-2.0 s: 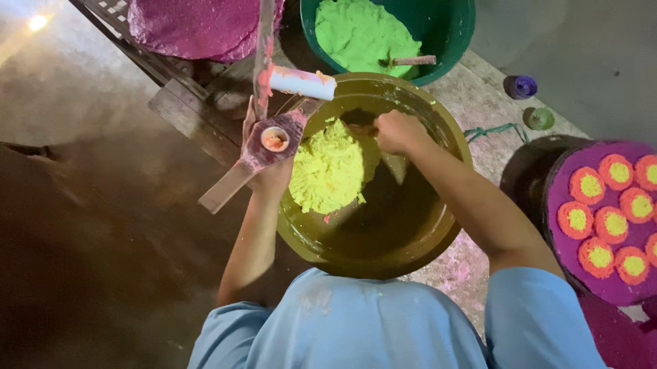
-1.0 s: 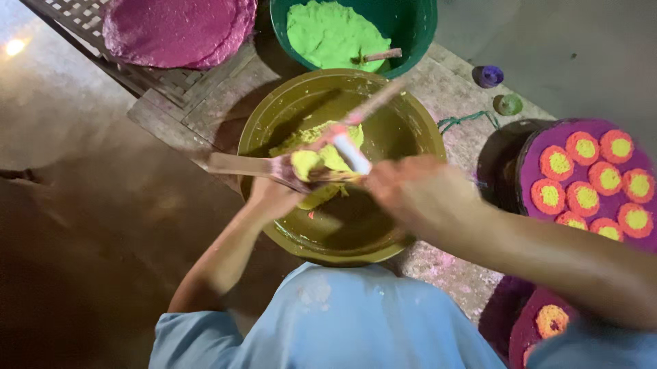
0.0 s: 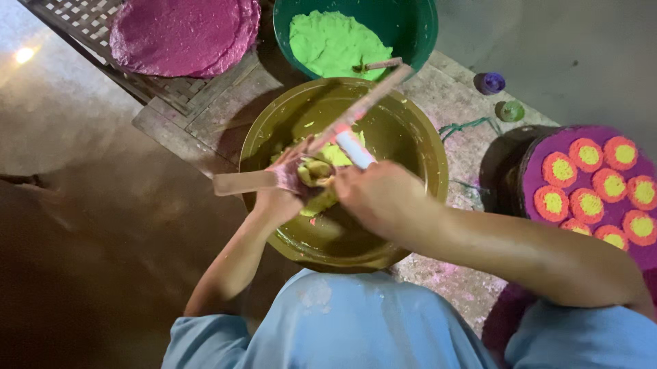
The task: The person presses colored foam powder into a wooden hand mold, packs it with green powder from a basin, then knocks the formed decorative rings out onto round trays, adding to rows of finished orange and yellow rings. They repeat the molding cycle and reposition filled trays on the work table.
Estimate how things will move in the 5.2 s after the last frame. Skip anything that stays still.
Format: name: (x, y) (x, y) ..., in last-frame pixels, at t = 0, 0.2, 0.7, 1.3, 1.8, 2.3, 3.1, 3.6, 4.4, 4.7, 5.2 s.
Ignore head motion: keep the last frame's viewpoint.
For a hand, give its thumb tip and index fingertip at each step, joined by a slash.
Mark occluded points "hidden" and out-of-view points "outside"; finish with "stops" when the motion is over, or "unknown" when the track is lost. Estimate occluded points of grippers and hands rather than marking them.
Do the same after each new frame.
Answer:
wooden hand press with white plunger and brass nozzle: (308, 162) (273, 139) (288, 129) (325, 137) (436, 329) (534, 359) outside outside (584, 368) outside (591, 360)
flat wooden spatula with yellow dough: (324, 181) (300, 132) (332, 135) (327, 159) (323, 178) stops
white plastic guide ring: hidden hidden hidden (601, 366) (601, 366) (601, 366) (542, 343) outside stops
left hand: (321, 181)/(313, 143) (288, 152)/(296, 136) (301, 137)/(297, 113) (319, 191)/(325, 175) (428, 327)/(440, 306) (511, 337)/(513, 324) (503, 338)/(517, 344) (620, 321)/outside (582, 268)/(592, 278) (577, 278)/(595, 292) (584, 261)/(592, 272)
right hand: (353, 196)/(343, 177) (376, 178)/(344, 141) (361, 168)/(353, 146) (397, 160)/(398, 110) outside outside outside outside outside outside outside

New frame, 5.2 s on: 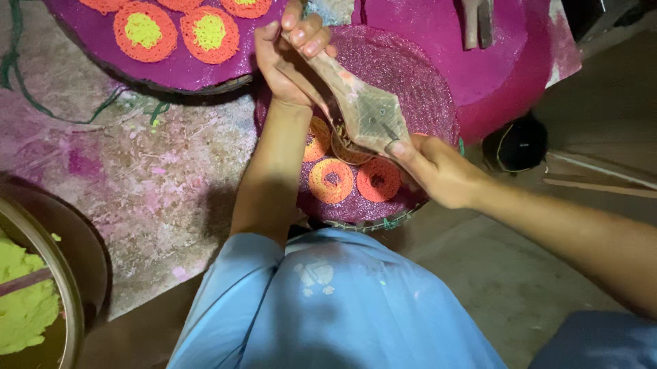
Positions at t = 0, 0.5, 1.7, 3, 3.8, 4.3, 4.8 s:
wooden hand press with white plunger and brass nozzle: (364, 111) (371, 94) (517, 147) (396, 84) (464, 69) (525, 122) (255, 318)
white plastic guide ring: (352, 145) (352, 145) (397, 112) (388, 115) (385, 110) (329, 70) (318, 72)
left hand: (275, 29)/(286, 34) (292, 11)/(317, 8) (413, 110)/(402, 49) outside/(329, 23) (368, 129)/(384, 71) (336, 113)/(338, 9) (251, 322)/(266, 283)
right hand: (393, 144)/(394, 169) (404, 127)/(399, 134) (520, 202)/(477, 181) (423, 105)/(427, 118) (503, 143)/(468, 124) (510, 175)/(481, 180) (311, 295)/(275, 241)

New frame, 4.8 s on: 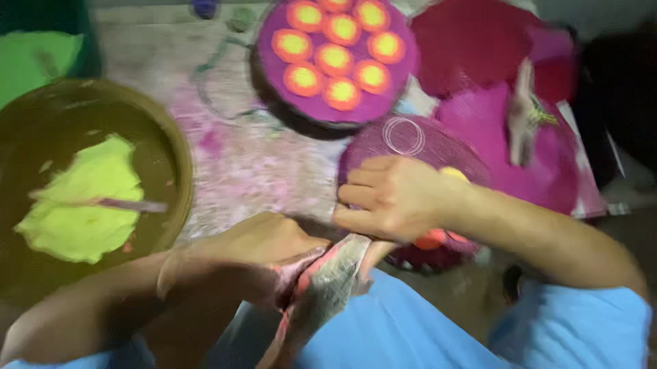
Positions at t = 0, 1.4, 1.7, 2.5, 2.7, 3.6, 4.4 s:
wooden hand press with white plunger and brass nozzle: (308, 282) (21, 226) (34, 225) (31, 225) (25, 224) (87, 204) (105, 195)
flat wooden spatula with yellow dough: (108, 203) (108, 203) (132, 228) (122, 224) (112, 249) (4, 226) (12, 230)
left hand: (294, 293)/(316, 268) (62, 223)/(28, 216) (79, 223)/(49, 217) (76, 224)/(51, 216) (66, 220)/(34, 214) (121, 220)/(105, 199) (131, 216)/(104, 187)
right hand: (368, 270)/(359, 214) (173, 171)/(178, 183) (161, 218)/(166, 221) (174, 217)/(154, 209) (186, 223)/(168, 230) (158, 184)/(137, 182) (114, 209)/(104, 199)

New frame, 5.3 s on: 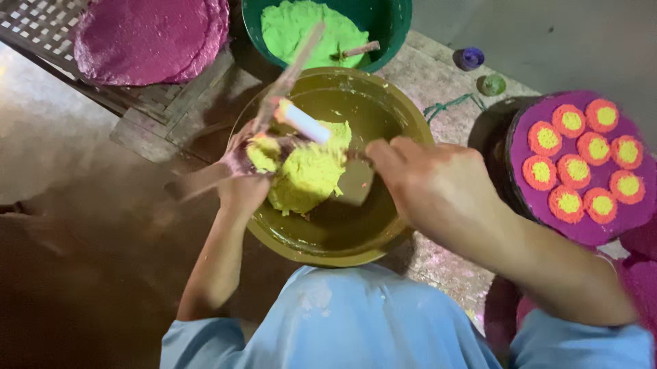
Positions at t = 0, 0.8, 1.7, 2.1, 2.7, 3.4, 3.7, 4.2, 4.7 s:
wooden hand press with white plunger and brass nozzle: (265, 138) (243, 111) (471, 315) (566, 318) outside outside outside outside outside
flat wooden spatula with yellow dough: (334, 153) (305, 173) (284, 148) stops
round dark purple mesh tray with dough rings: (606, 297) (606, 297) (606, 297) (606, 297) (559, 325) (614, 366) (611, 361) outside outside
left hand: (286, 157)/(276, 135) (260, 124)/(250, 104) (433, 300)/(439, 278) (541, 328)/(555, 319) (473, 243)/(474, 244) (530, 283)/(537, 263) (504, 270)/(506, 261) (503, 309)/(506, 299) (493, 261)/(494, 254)
right hand: (385, 182)/(363, 158) (329, 192)/(312, 164) (498, 363)/outside outside/(561, 321) outside (529, 367)/outside outside (544, 362)/(577, 363) outside

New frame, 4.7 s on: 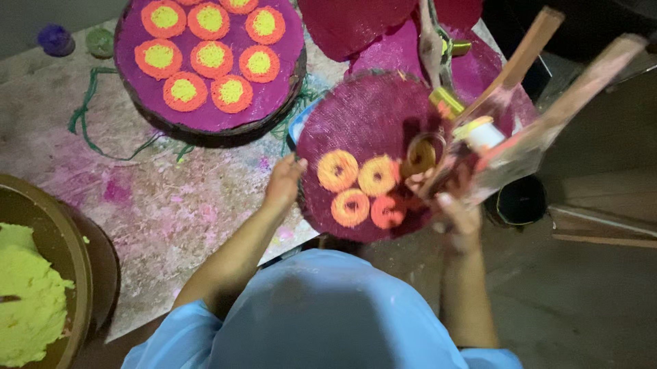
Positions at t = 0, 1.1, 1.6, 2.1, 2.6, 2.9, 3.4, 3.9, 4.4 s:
wooden hand press with white plunger and brass nozzle: (488, 138) (429, 117) stops
white plastic guide ring: (426, 154) (426, 154) (317, 77) (266, 74) stops
round dark purple mesh tray with dough rings: (370, 156) (293, 142) (298, 150) (297, 147) (294, 155) (289, 143) (292, 139) (293, 153) (104, 212)
red-orange dough piece: (393, 187) (393, 187) (393, 187) (359, 169) (358, 168) (357, 150) (367, 155) (360, 159) (244, 75)
yellow-orange dough ring: (421, 157) (421, 157) (421, 157) (328, 109) (349, 130) (362, 142) hidden hidden hidden
left hand: (302, 159)/(303, 151) (213, 182)/(217, 165) (221, 182)/(227, 166) (214, 175)/(222, 159) (210, 177)/(218, 159) (206, 173)/(213, 157) (214, 178)/(220, 161) (217, 200)/(222, 183) outside/(104, 352)
right hand: (444, 201)/(449, 160) (382, 93)/(381, 73) (339, 74)/(338, 66) (326, 153)/(314, 139) (341, 146)/(332, 127) (361, 151)/(353, 133) (370, 166)/(359, 152) (361, 163)/(355, 157) (274, 65)/(262, 57)

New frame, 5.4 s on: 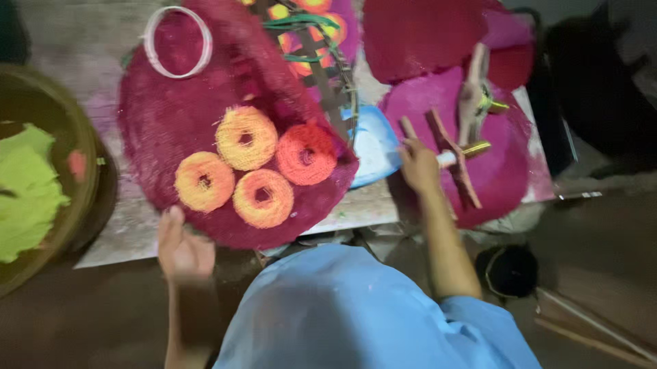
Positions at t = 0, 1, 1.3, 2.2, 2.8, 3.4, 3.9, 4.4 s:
wooden hand press with white plunger and brass nozzle: (448, 159) (450, 162) (476, 164) (487, 141) (484, 133) stops
round dark purple mesh tray with dough rings: (236, 123) (345, 188) (361, 190) (363, 164) (366, 169) (256, 143) (172, 162) (97, 164)
blue square container of white powder: (370, 146) (370, 146) hidden hidden hidden (372, 164) (312, 182) (248, 200)
thin green tangled string: hidden (329, 112) (329, 112) hidden hidden hidden (338, 123) (323, 131)
left hand: (175, 212)/(173, 195) (287, 232)/(283, 222) (295, 222)/(298, 208) (312, 205)/(311, 184) (307, 193)/(314, 179) (199, 230)/(205, 203) (134, 259)/(130, 224) (102, 279)/(81, 245)
right hand: (399, 148)/(403, 139) (438, 205)/(480, 175) (456, 208)/(493, 182) (460, 173)/(509, 154) (461, 157)/(449, 146) (363, 161)/(357, 148) (325, 130)/(321, 125) (342, 83)/(347, 92)

